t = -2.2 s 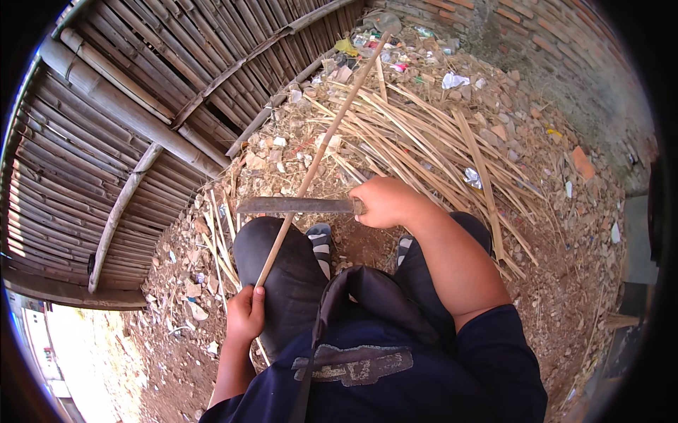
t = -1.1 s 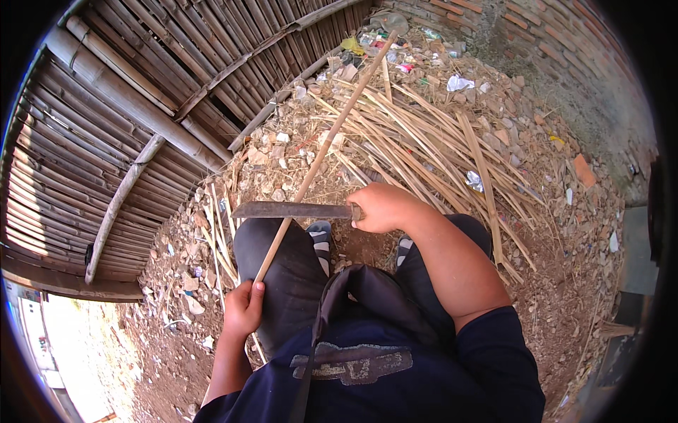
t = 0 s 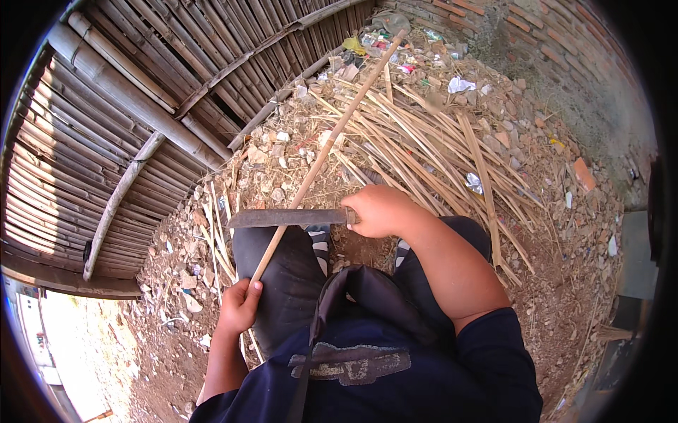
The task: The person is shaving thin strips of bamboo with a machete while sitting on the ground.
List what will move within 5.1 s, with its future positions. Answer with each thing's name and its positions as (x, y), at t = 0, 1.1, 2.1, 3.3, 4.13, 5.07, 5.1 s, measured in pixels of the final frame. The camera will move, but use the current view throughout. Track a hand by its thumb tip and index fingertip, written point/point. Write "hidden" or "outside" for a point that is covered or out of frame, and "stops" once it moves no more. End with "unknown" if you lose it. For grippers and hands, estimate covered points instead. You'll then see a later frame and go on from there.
machete: (298, 217) (310, 207) (311, 196) (309, 204) stops
long bamboo strip: (312, 172) (313, 225) (320, 217) (321, 208) stops
left hand: (258, 282)/(253, 301) (262, 304)/(254, 298) (267, 303)/(258, 312) stops
right hand: (355, 230)/(352, 215) (363, 225)/(364, 210) (362, 219)/(364, 204) (363, 222)/(368, 208) (360, 225)/(365, 211) stops

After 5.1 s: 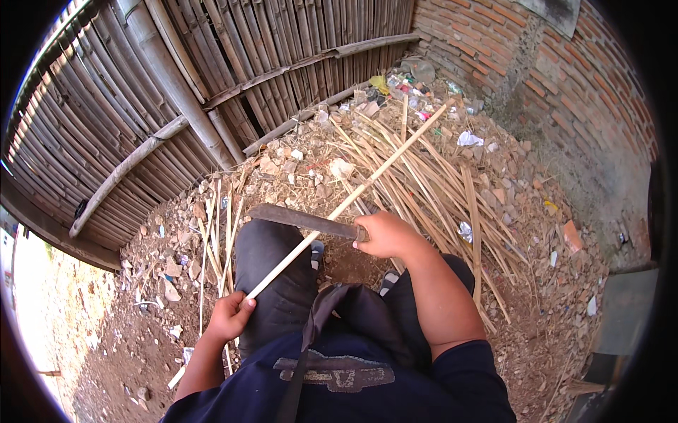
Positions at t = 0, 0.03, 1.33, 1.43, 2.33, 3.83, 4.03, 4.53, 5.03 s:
machete: (311, 222) (312, 222) (307, 229) (307, 230) (308, 230) (308, 227) (310, 222) (321, 201) (317, 213)

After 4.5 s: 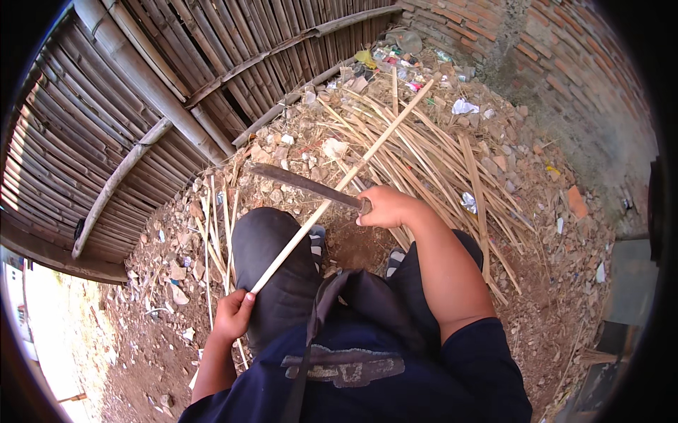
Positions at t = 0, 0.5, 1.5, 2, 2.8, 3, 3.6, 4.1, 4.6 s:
machete: (314, 186) (311, 200) (303, 214) (303, 214) (303, 213) (303, 214) (303, 213) (302, 214) (308, 204)
right hand: (359, 226)/(358, 208) (358, 228)/(355, 211) (358, 233)/(354, 220) (357, 234)/(355, 222) (355, 236)/(353, 220) (355, 236)/(353, 220) (352, 235)/(353, 217) (352, 235)/(354, 219) (361, 227)/(363, 214)

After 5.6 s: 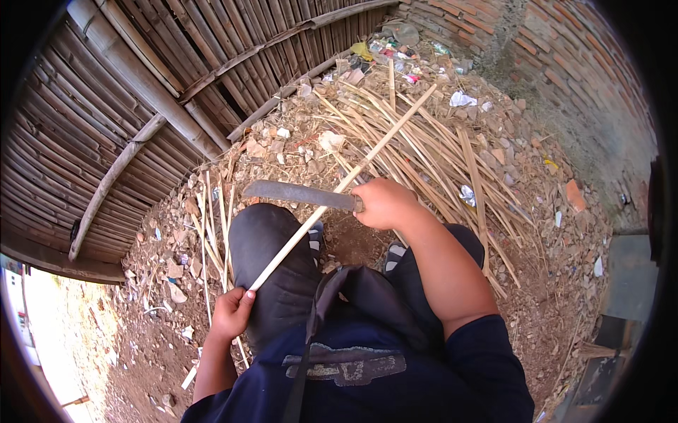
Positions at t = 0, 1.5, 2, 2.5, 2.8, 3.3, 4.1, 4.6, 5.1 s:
machete: (305, 195) (299, 213) (304, 198) (303, 200) (307, 191) (300, 212) (354, 129) (365, 117) (474, 113)
long bamboo strip: (324, 207) (325, 198) (328, 193) (328, 193) (325, 195) (328, 198) (325, 186) (224, 273) hidden
left hand: (252, 292)/(247, 308) (252, 291)/(245, 308) (252, 291)/(246, 308) (251, 291)/(245, 308) (250, 292)/(244, 308) (251, 291)/(243, 308) (241, 297)/(238, 310) (213, 344)/(203, 346) (241, 347)/(241, 352)
right hand: (361, 215)/(358, 203) (357, 225)/(355, 210) (358, 218)/(358, 203) (359, 219)/(358, 205) (363, 213)/(360, 199) (360, 224)/(354, 212) (384, 180)/(395, 170) (393, 169)/(402, 158) (465, 174)/(473, 171)

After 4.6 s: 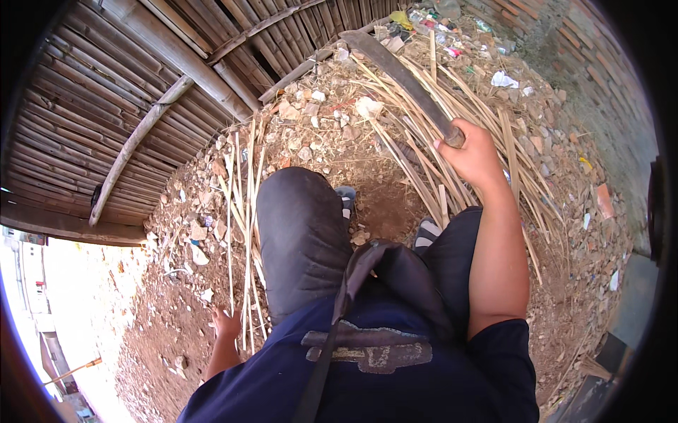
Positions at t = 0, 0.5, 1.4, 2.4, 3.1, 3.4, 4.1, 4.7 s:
machete: (411, 85) (522, 96) (444, 215) (466, 205) (533, 211) (574, 206) (568, 182) (501, 225)
thin pale bamboo strip: hidden hidden hidden hidden (483, 158) (528, 140) (512, 104) (429, 170)
left hand: (232, 309)/(222, 311) (261, 313)/(259, 318) unknown
right hand: (437, 143)/(446, 133) (509, 158)/(516, 156) (467, 248)/(477, 248) (489, 258)/(492, 250) (547, 256)/(552, 243) (579, 266)/(586, 253) (573, 240)/(580, 231) (542, 263)/(551, 248)

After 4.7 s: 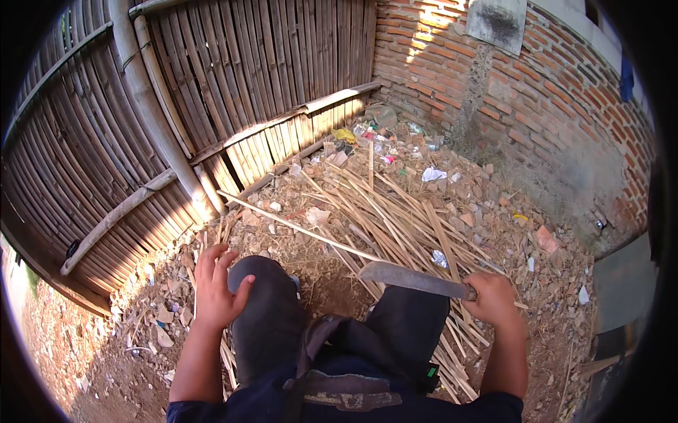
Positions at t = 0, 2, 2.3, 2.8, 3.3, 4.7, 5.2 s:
machete: (422, 281) (285, 276) (307, 250) (308, 247) (300, 249) (288, 272) (287, 274)
thin pale bamboo strip: (358, 253) (296, 268) (299, 271) (304, 261) (303, 263) (306, 263) (300, 262)
left hand: (244, 272)/(232, 255) (249, 328)/(241, 338) (251, 327)/(241, 337) (253, 325)/(243, 336) (248, 325)/(241, 336) stops
right hand: (467, 298)/(470, 284) (335, 285)/(334, 273) (344, 273)/(348, 266) (338, 264)/(348, 252) (337, 271)/(339, 265) (340, 272)/(341, 266) (339, 277)/(338, 268)

